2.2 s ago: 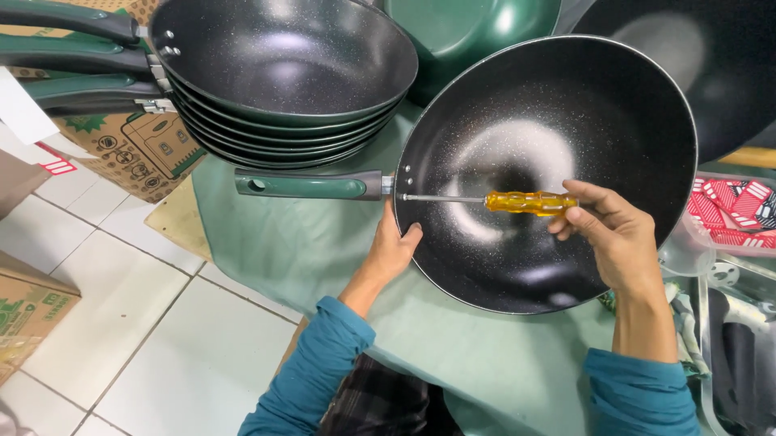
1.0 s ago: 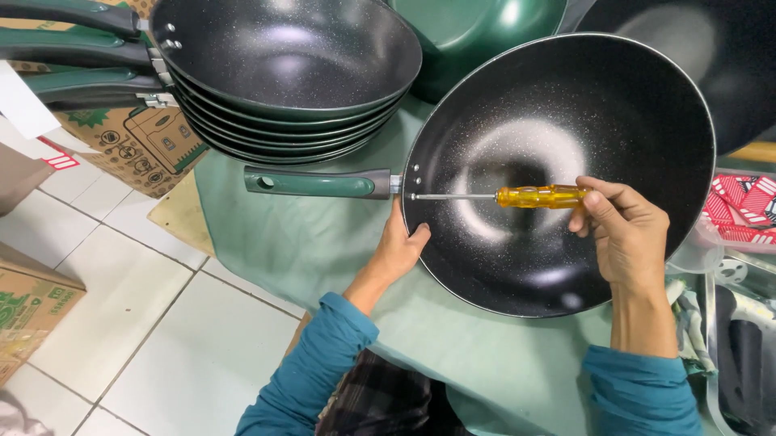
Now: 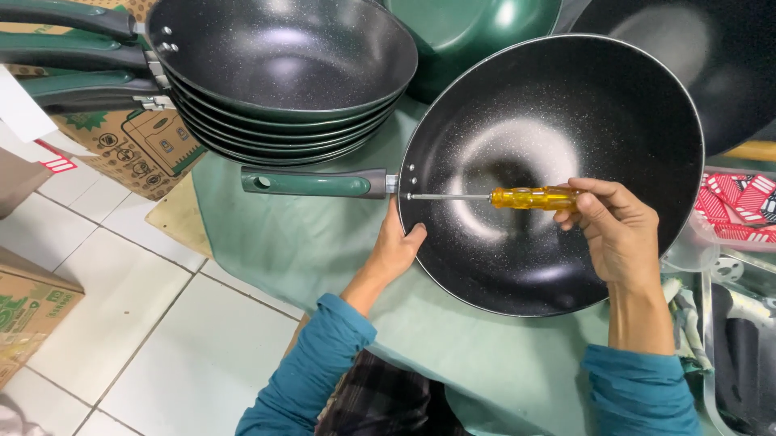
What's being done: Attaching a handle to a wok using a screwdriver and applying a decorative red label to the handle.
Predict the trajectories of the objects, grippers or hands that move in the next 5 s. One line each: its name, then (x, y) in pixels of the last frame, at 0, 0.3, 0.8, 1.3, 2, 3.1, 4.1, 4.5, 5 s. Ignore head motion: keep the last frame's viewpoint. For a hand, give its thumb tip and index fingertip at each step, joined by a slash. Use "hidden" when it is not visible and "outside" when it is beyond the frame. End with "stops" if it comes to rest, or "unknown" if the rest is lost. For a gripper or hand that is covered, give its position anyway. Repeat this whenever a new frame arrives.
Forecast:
left hand: (420, 224)/(415, 187) (420, 224)/(415, 185) (421, 222)/(415, 183) (422, 222)/(400, 180) (421, 223)/(410, 183) (421, 223)/(414, 184) (420, 223)/(413, 195) (419, 224)/(411, 191) (420, 224)/(411, 188)
right hand: (579, 199)/(571, 185) (580, 199)/(570, 175) (578, 189)/(565, 192) (576, 202)/(579, 170) (578, 199)/(576, 173) (578, 189)/(569, 177) stops

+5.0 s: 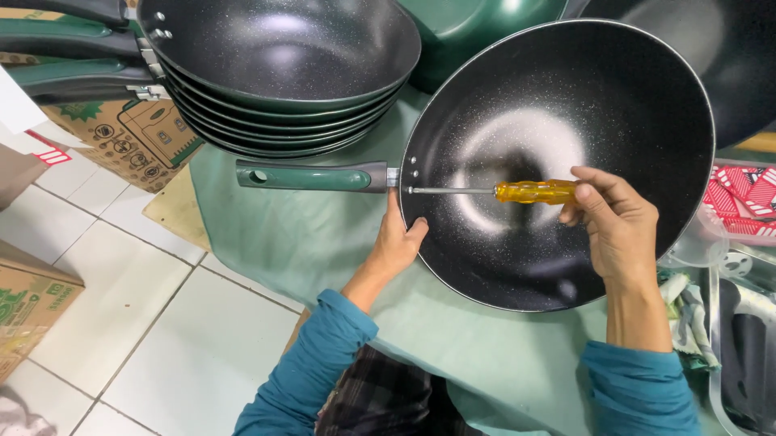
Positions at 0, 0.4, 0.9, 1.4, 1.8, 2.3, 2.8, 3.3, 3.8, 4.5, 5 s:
yellow-handled screwdriver: (507, 191) (521, 181) (516, 181) stops
right hand: (580, 188)/(575, 172) (596, 182)/(591, 168) (588, 180)/(584, 168) (585, 202)/(586, 166) (585, 189)/(579, 170) (587, 179)/(576, 173) (584, 187)/(587, 160) (586, 191)/(587, 156) (584, 185)/(578, 166) (592, 181)/(585, 168) (583, 192)/(587, 160)

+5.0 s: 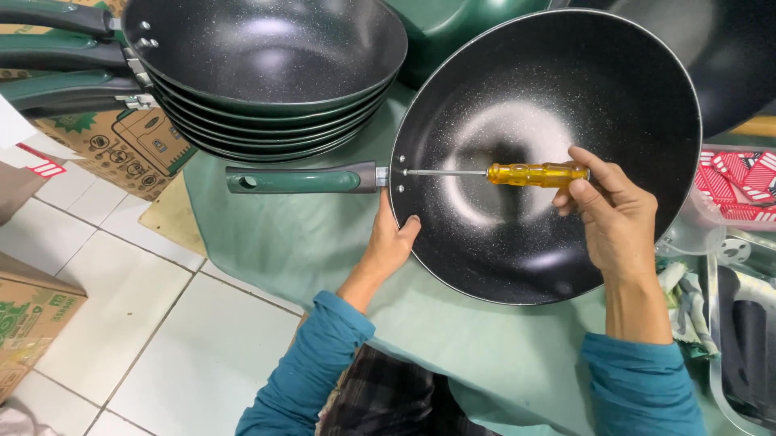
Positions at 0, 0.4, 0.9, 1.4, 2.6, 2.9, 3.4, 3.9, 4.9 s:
left hand: (414, 216)/(405, 179) (413, 215)/(404, 177) (414, 216)/(405, 179) (414, 217)/(405, 180) (413, 216)/(405, 181) (413, 216)/(403, 180) (414, 217)/(407, 181) (411, 218)/(404, 182) (415, 218)/(392, 157)
right hand: (572, 184)/(575, 152) (572, 174)/(566, 159) (573, 174)/(563, 162) (573, 180)/(567, 157) (575, 186)/(577, 152) (575, 181)/(575, 159) (571, 181)/(572, 159) (573, 173)/(568, 165) (592, 173)/(588, 155)

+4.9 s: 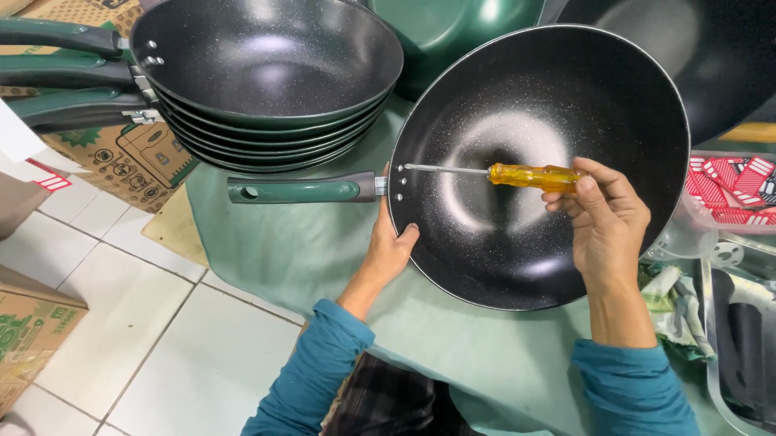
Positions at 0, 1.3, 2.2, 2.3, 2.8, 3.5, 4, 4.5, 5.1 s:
right hand: (580, 180)/(576, 163) (565, 184)/(564, 170) (560, 189)/(562, 164) (561, 190)/(566, 159) (563, 182)/(557, 168) (561, 192)/(561, 168) (562, 195)/(564, 161) (562, 190)/(562, 169) (564, 187)/(562, 170)

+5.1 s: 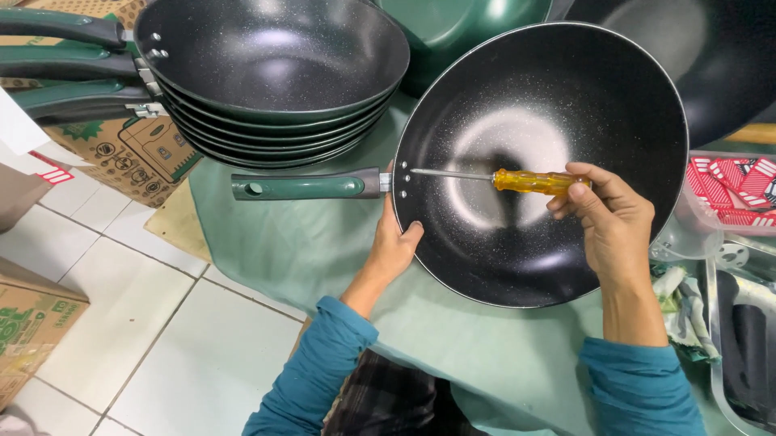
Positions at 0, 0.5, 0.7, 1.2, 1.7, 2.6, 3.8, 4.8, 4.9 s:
black speckled wok with green handle: (541, 165) (541, 164) (542, 164) (541, 164) (539, 163) (522, 166) (528, 236) (520, 306) (516, 310)
yellow-handled screwdriver: (504, 179) (501, 184) (503, 184) (499, 182) (498, 182) (748, 281) (636, 312) stops
left hand: (416, 223)/(394, 165) (416, 222)/(394, 165) (416, 222)/(395, 165) (416, 222)/(396, 166) (416, 222)/(395, 168) (418, 222)/(403, 173) (405, 232)/(428, 184) (450, 185)/(482, 167) (450, 178)/(488, 167)
right hand: (571, 186)/(568, 169) (566, 189)/(564, 171) (567, 189)/(565, 169) (566, 198)/(567, 164) (566, 191)/(564, 167) outside (683, 331)/(685, 306) (620, 224)/(647, 241) (625, 237)/(636, 253)

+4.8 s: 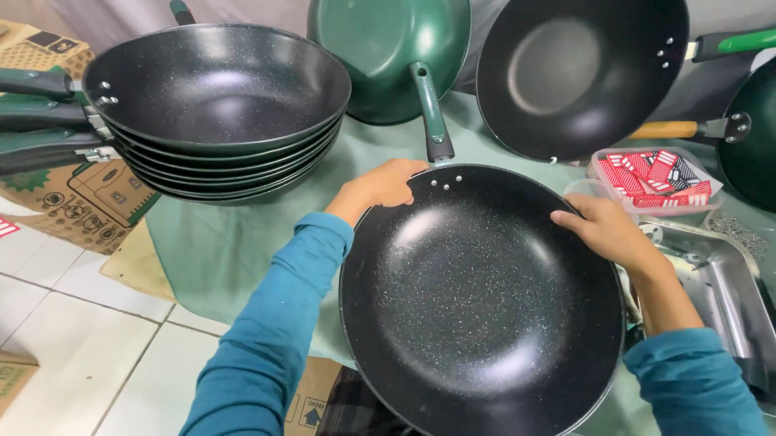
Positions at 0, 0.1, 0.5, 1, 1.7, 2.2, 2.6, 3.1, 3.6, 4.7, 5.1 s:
black speckled wok with green handle: (481, 300) (478, 305) (467, 312) (428, 248) (424, 223) stops
red patterned label: hidden hidden hidden hidden hidden hidden hidden hidden (681, 170) (647, 162) (638, 161)
left hand: (404, 196)/(431, 178) (403, 189)/(437, 176) (421, 180)/(454, 172) (418, 183)/(441, 172) (471, 207)/(489, 202) (630, 220)/(640, 210) (632, 208)/(645, 204) (621, 202)/(638, 200) (667, 171)/(675, 150) (632, 150)/(627, 152) (628, 150)/(624, 150)
right hand: (555, 214)/(578, 227) (560, 225)/(571, 238) (570, 278)/(563, 270) (522, 290)/(539, 250) (545, 295)/(558, 266) (704, 209)/(697, 197) (655, 208)/(647, 196) (657, 198)/(655, 196) (704, 170)/(697, 168) (740, 242)/(742, 250) (747, 216)/(752, 228)

